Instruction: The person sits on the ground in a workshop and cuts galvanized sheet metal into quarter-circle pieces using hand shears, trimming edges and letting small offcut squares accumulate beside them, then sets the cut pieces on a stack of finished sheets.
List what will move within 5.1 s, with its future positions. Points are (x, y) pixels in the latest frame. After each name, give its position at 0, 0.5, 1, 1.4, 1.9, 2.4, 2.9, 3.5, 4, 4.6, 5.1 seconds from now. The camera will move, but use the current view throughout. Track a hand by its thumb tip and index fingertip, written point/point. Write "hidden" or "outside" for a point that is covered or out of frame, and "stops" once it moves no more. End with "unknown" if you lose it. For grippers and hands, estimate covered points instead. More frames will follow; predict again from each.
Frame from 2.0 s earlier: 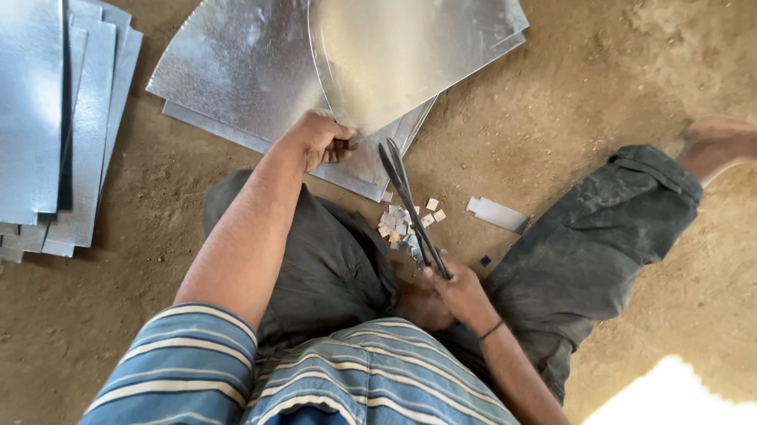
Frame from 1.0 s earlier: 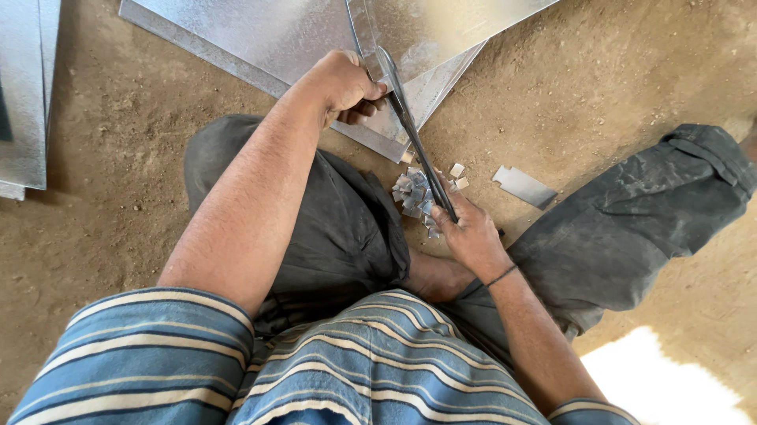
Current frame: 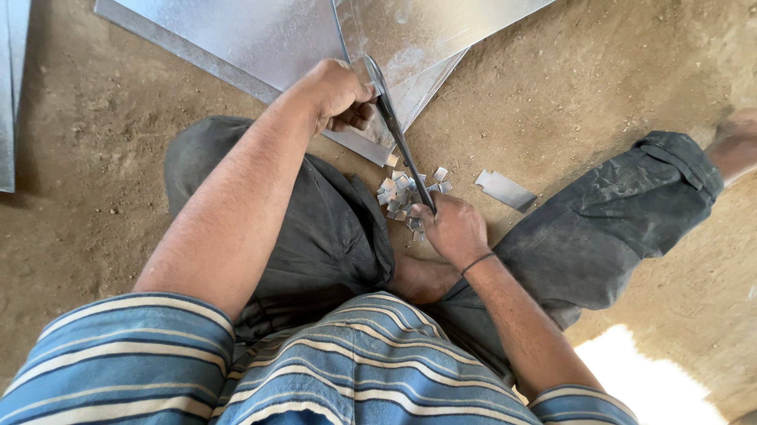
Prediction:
metal hand shears: (397, 136) (397, 128) (403, 182) (484, 283) (496, 277) (481, 241) (466, 244) (454, 231) stops
small notched metal template strip: (505, 190) (505, 190) (505, 190) (505, 190) (505, 190) (505, 190) (505, 190) (495, 171) (462, 184) (374, 177) (418, 235)
quarter-circle galvanized sheet: (426, 26) (436, 3) outside outside outside outside outside stops
quarter-circle galvanized sheet: (260, 35) (260, 35) (260, 35) (260, 35) (260, 35) (260, 35) (260, 35) outside (289, 210) (240, 210) (207, 165)
left hand: (371, 90)/(375, 101) (371, 94)/(373, 105) (352, 80)/(343, 69) (387, 147)/(376, 136) outside outside (351, 69)/(334, 72) outside/(287, 6) (248, 281)/(255, 267) (264, 267)/(271, 243) (327, 219)/(341, 208)
right hand: (417, 209)/(432, 211) (417, 197)/(414, 191) (414, 229)/(402, 210) (469, 314)/(453, 281) (467, 280)/(455, 253) (464, 260)/(452, 237) (427, 253)/(430, 261) (499, 176)/(514, 168) (468, 163)/(466, 142) (386, 136)/(373, 142) (424, 216)/(420, 207)

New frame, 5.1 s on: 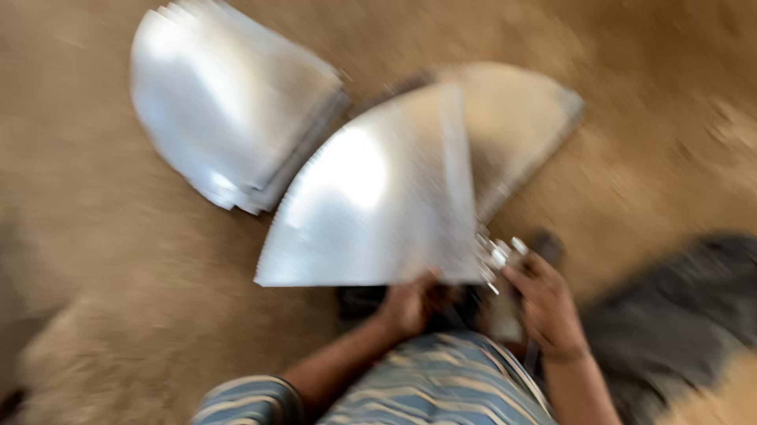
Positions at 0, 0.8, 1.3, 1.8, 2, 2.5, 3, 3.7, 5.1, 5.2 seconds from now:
small notched metal template strip: (509, 289) (526, 280) (506, 207) (513, 313) (500, 307) (534, 285) (545, 288) (584, 287) stops
quarter-circle galvanized sheet: (378, 201) (383, 209) (375, 205) (383, 201) (380, 199) (383, 199) (381, 194) (459, 127) (468, 167) (468, 168)
left hand: (435, 268)/(445, 267) (446, 283)/(462, 290) (444, 283)/(461, 293) (447, 265)/(461, 268) (442, 258)/(465, 268) (440, 257)/(462, 261) (439, 259)/(458, 262) (498, 188)/(507, 192) (518, 211)/(523, 214) (518, 210)/(523, 213)
right hand: (514, 273)/(510, 268) (488, 290)/(484, 280) (492, 208)/(482, 206) (487, 322)/(475, 312) (495, 273)/(509, 276) (532, 250)/(538, 252) (538, 253)/(550, 256) (534, 323)/(531, 304) (520, 311)/(521, 317) (518, 309)/(516, 317)

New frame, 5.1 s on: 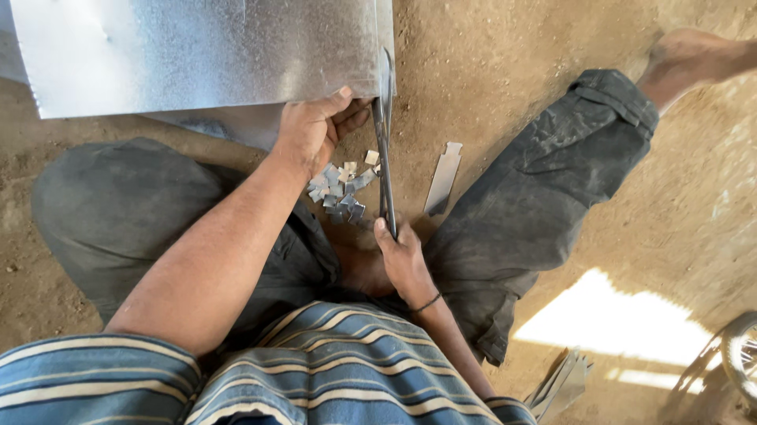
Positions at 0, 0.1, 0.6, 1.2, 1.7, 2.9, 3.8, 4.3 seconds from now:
metal hand shears: (386, 148) (385, 145) (384, 146) (390, 167) (339, 157) (318, 125) (321, 121) (316, 108)
quarter-circle galvanized sheet: (219, 47) (220, 51) (225, 67) (211, 40) outside (336, 50) (350, 26) (359, 24)
left hand: (346, 89)/(356, 86) (346, 89)/(356, 86) (350, 94)/(355, 87) (356, 84)/(353, 87) (275, 51)/(282, 58) (287, 73)/(295, 78) (296, 76)/(300, 91) (292, 72)/(295, 87)
right hand: (378, 222)/(381, 221) (375, 222)/(375, 226) (364, 227)/(369, 237) (376, 255)/(376, 240) (364, 230)/(366, 208) (343, 208)/(349, 194) (355, 213)/(351, 195) (341, 198)/(347, 192)

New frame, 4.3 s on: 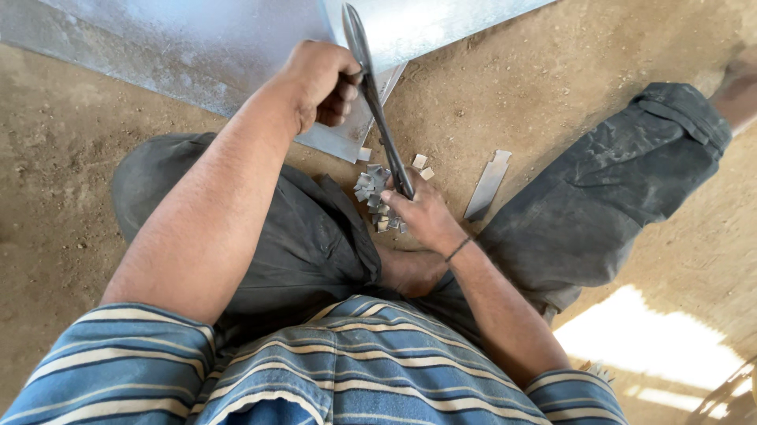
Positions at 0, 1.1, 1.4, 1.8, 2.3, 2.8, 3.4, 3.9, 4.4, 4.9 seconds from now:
metal hand shears: (376, 106) (459, 210) (440, 188) stops
small notched metal template strip: (487, 185) (487, 185) (486, 171) (482, 162) (477, 167) (456, 172) (430, 314) (378, 127) (442, 330) (388, 240)
quarter-circle galvanized sheet: (426, 21) outside outside (203, 104) (192, 178) (198, 205) (150, 165) (164, 156) (179, 146) (161, 170)
left hand: (352, 67)/(354, 83) outside outside (243, 222)/(248, 216) (94, 246)/outside (267, 276)/(281, 259) (318, 269)/(335, 262) (325, 266)/(344, 263) (324, 264)/(338, 253) (271, 338)/(275, 318)
right hand: (386, 195)/(391, 188) (446, 223)/(464, 219) (474, 173)/(504, 171) (478, 157)/(485, 150) (475, 135)/(487, 119) (440, 145)/(440, 129) (412, 299)/(390, 296) (355, 142)/(338, 134) (416, 317)/(399, 314) (373, 247)/(375, 219)

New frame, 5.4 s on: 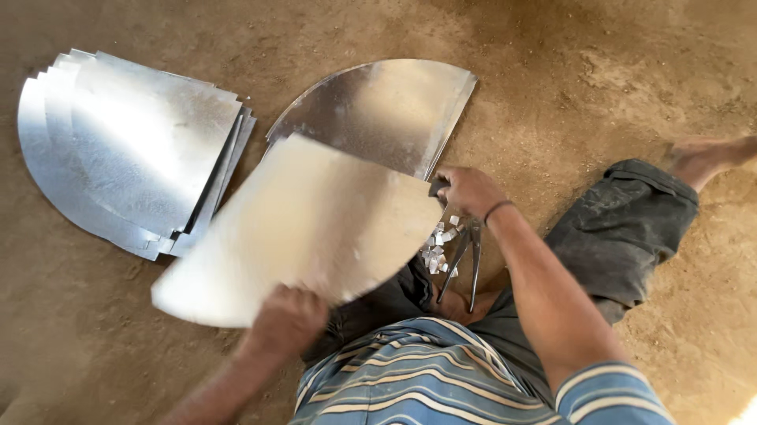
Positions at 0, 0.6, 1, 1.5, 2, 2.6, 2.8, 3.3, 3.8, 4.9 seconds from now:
small notched metal template strip: (442, 187) (445, 226) (445, 248) (461, 255) (445, 207) (423, 156) (444, 153) (447, 187) (437, 241) (441, 263)
quarter-circle galvanized sheet: (307, 230) (288, 259) (284, 259) (331, 261) (329, 254) (329, 252) (330, 253) (329, 251) (321, 250) (297, 202)
left hand: (307, 311)/(307, 308) (336, 165)/(304, 142) (273, 174)/(254, 189) (372, 176)/(344, 186) (373, 178)/(347, 189) (378, 176)/(350, 188) (377, 179)/(350, 192) (376, 177)/(352, 188) (356, 200)/(336, 166) (357, 252)/(377, 246)
right hand: (440, 195)/(436, 181) (427, 237)/(416, 232) (431, 254)/(427, 245) (434, 262)/(423, 252) (433, 215)/(421, 208) (399, 162)/(407, 159) (439, 154)/(423, 153) (432, 187)/(425, 184) (430, 250)/(420, 242) (417, 266)/(408, 260)

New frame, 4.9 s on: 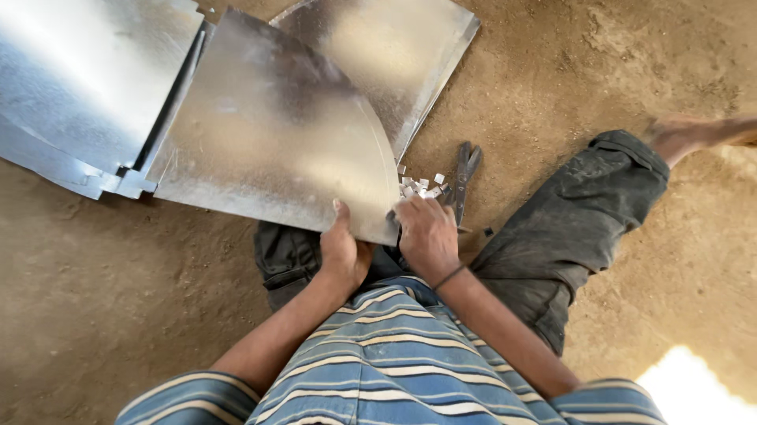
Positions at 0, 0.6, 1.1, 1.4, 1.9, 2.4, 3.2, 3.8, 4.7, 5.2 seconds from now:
small notched metal template strip: (428, 220) (403, 234) (461, 231) (418, 231) (471, 191) (452, 174) (499, 196) stops
quarter-circle galvanized sheet: (272, 142) (292, 115) (293, 119) (289, 111) (297, 116) (298, 116) (357, 59) (369, 100) (373, 121) (373, 122)
left hand: (339, 203)/(359, 198) (380, 173)/(403, 182) (380, 176)/(402, 175) (377, 175)/(394, 174) (386, 180)/(400, 176) (387, 182)/(399, 179) (419, 111)/(421, 118) (443, 141)/(443, 139) (448, 141)/(451, 142) (446, 144)/(450, 145)
right hand: (403, 221)/(394, 215) (404, 201)/(416, 199) (466, 202)/(478, 205) (417, 196)/(428, 194) (447, 205)/(436, 192) (439, 181)/(425, 171) (441, 241)/(440, 242) (445, 247)/(461, 219) (445, 238)/(449, 243) (440, 239)/(452, 250)

